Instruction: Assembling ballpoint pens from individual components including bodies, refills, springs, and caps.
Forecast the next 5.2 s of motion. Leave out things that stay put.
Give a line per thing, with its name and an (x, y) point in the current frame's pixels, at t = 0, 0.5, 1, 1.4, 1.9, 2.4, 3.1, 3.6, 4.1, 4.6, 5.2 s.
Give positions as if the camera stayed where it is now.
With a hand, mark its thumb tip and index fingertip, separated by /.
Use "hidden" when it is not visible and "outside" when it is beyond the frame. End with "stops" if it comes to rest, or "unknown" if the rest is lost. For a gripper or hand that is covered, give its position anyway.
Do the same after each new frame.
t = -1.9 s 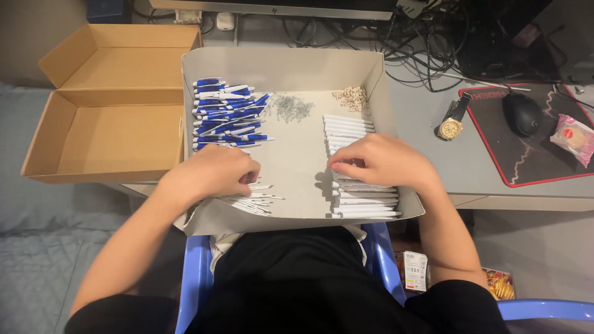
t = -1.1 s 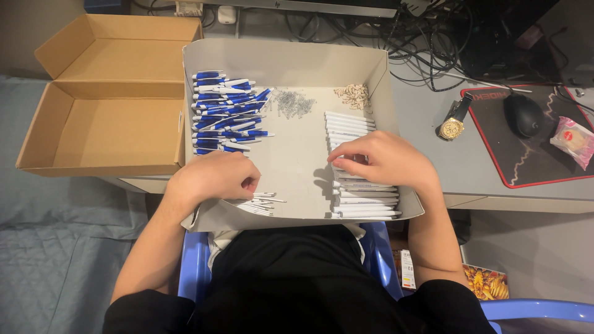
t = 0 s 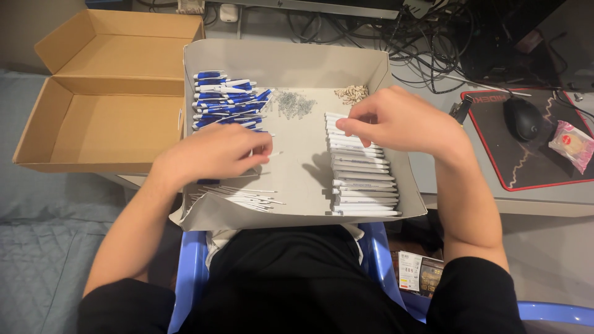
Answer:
thin white ink refill: (264, 156) (278, 99) (276, 103) (269, 123) (273, 124) (276, 118) (275, 120) (274, 121) (275, 121) (276, 96) (280, 107)
left hand: (263, 160)/(257, 162) (276, 97)/(268, 100) (273, 110)/(270, 105) (270, 128)/(269, 120) (275, 129)/(273, 123) (275, 120)/(279, 102) (274, 121)/(278, 105) (274, 122)/(277, 106) (274, 122)/(277, 107) (284, 98)/(272, 96) (280, 115)/(292, 112)
right hand: (347, 125)/(349, 139) (317, 76)/(329, 92) (306, 103)/(312, 109) (310, 107)/(312, 111) (314, 109)/(309, 100) (317, 111)/(314, 105) (315, 106)/(315, 104) (311, 96)/(314, 99) (309, 95)/(308, 94) (307, 72)/(325, 88) (319, 115)/(317, 109)

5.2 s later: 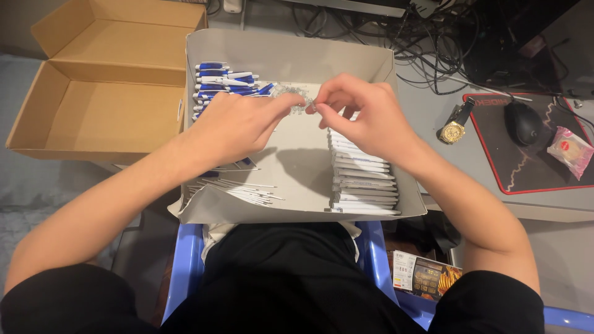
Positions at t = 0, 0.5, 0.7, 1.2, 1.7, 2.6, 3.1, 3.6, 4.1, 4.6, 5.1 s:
thin white ink refill: (281, 102) (286, 114) (288, 107) (286, 102) (288, 102) (283, 92) (285, 65) (295, 65) (308, 100) (311, 111) (310, 121)
small metal spring: (312, 105) (308, 104) (307, 104) (308, 98) (310, 98) (306, 95) hidden hidden hidden (318, 111) (315, 121)
left hand: (282, 109)/(294, 107) (301, 124)/(299, 107) (302, 116)/(298, 104) (290, 107)/(291, 103) (289, 106)/(292, 103) (293, 97)/(297, 103) (286, 72)/(284, 80) (299, 71)/(292, 65) (299, 101)/(286, 101) (302, 112)/(290, 111) (301, 121)/(291, 122)
right hand: (321, 111)/(320, 105) (317, 108)/(315, 101) (317, 109)/(314, 104) (317, 102)/(316, 96) (318, 100)/(313, 101) (313, 101)/(305, 104) (339, 91)/(340, 115) (343, 82)/(347, 97) (332, 108)/(322, 114) (325, 116)/(317, 120) (322, 119)/(316, 128)

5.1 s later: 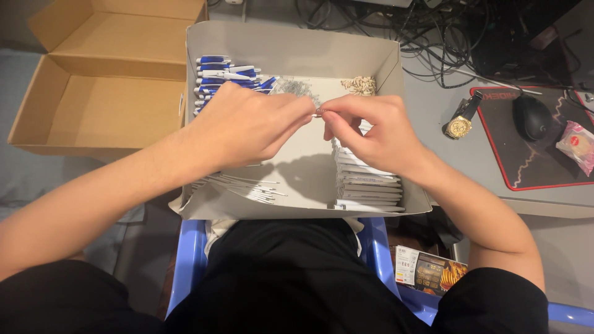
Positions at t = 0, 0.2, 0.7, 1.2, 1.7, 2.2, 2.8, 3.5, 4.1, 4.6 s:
thin white ink refill: (313, 115) (308, 111) (309, 113) (308, 120) (300, 120) (292, 130) (291, 136) (291, 137) (301, 137) (315, 141)
small metal spring: (318, 115) (319, 111) (318, 113) (315, 120) (311, 121) (303, 132) (299, 138) (299, 139) (309, 139) hidden
left hand: (304, 115)/(294, 116) (296, 109)/(284, 114) (298, 112)/(286, 115) (308, 124)/(300, 116) (285, 121)/(278, 124) (280, 130)/(274, 131) (281, 133)/(270, 136) (278, 135)/(275, 139) (287, 134)/(282, 139) (303, 141)/(294, 146)
right hand: (326, 113)/(320, 122) (331, 112)/(324, 120) (329, 117)/(323, 126) (319, 125)/(315, 133) (329, 198)/(336, 192) (334, 197)/(331, 192) (339, 180)/(339, 172) (350, 169)/(351, 168) (340, 148)/(332, 141) (329, 145)/(314, 136)

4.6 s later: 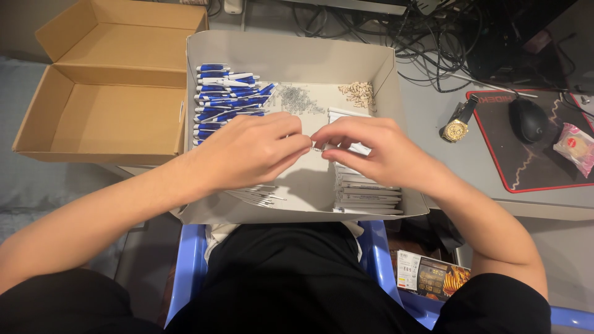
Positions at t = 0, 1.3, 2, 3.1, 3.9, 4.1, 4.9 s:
thin white ink refill: (313, 147) (307, 133) hidden hidden hidden hidden hidden
white pen barrel: (348, 147) (324, 146) (325, 160) (300, 170) hidden hidden hidden
left hand: (301, 146)/(292, 152) (303, 141)/(314, 112) (305, 138)/(304, 120) (297, 164)/(294, 161) (296, 171)/(303, 167) stops
right hand: (326, 150)/(312, 142) (316, 142)/(303, 125) (311, 146)/(304, 147) (309, 160)/(292, 145) (358, 85)/(358, 89) (377, 85)/(372, 94) (372, 89)/(366, 96)

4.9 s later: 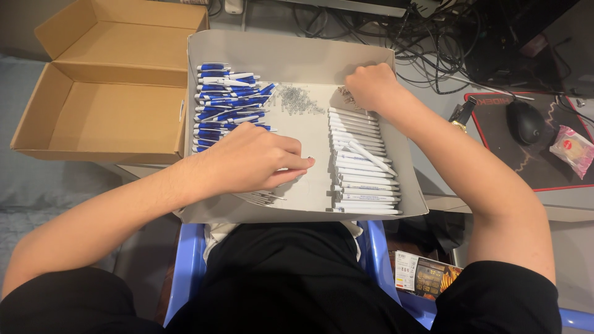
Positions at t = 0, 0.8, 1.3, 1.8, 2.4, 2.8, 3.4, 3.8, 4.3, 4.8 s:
small beige click piece: hidden hidden hidden hidden hidden (312, 132) (312, 138) (304, 148) hidden hidden
left hand: (301, 169)/(305, 166) (299, 168)/(304, 165) (299, 170)/(306, 169) (298, 169)/(303, 170) (296, 166)/(303, 166) (298, 162)/(302, 164) (300, 153)/(301, 142) (300, 156)/(298, 141) (299, 156)/(297, 141) (300, 159)/(297, 147)
right hand: (372, 89)/(366, 96) (369, 86)/(363, 89) (363, 90)/(362, 89) (360, 84)/(355, 80) (326, 104)/(321, 99) (313, 129)/(312, 130) (317, 134)/(314, 134) (311, 147)/(308, 149) (310, 153)/(309, 154) (310, 152)/(306, 155)

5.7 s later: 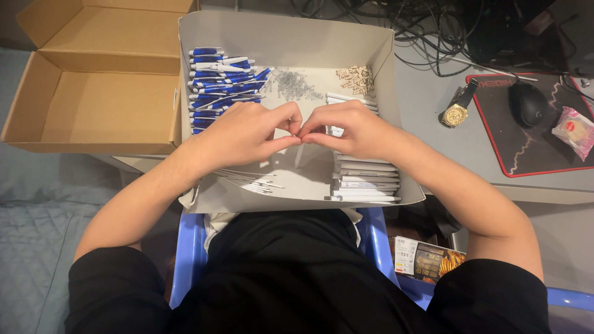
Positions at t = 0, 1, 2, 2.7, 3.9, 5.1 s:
left hand: (293, 140)/(289, 132) (292, 140)/(291, 132) (292, 140)/(291, 131) (250, 103)/(249, 98) (231, 151)/(240, 149) (245, 141)/(248, 137)
right hand: (306, 136)/(304, 139) (305, 135)/(301, 138) (306, 136)/(299, 138) (307, 133)/(298, 133) (307, 140)/(288, 136) (308, 137)/(294, 138)

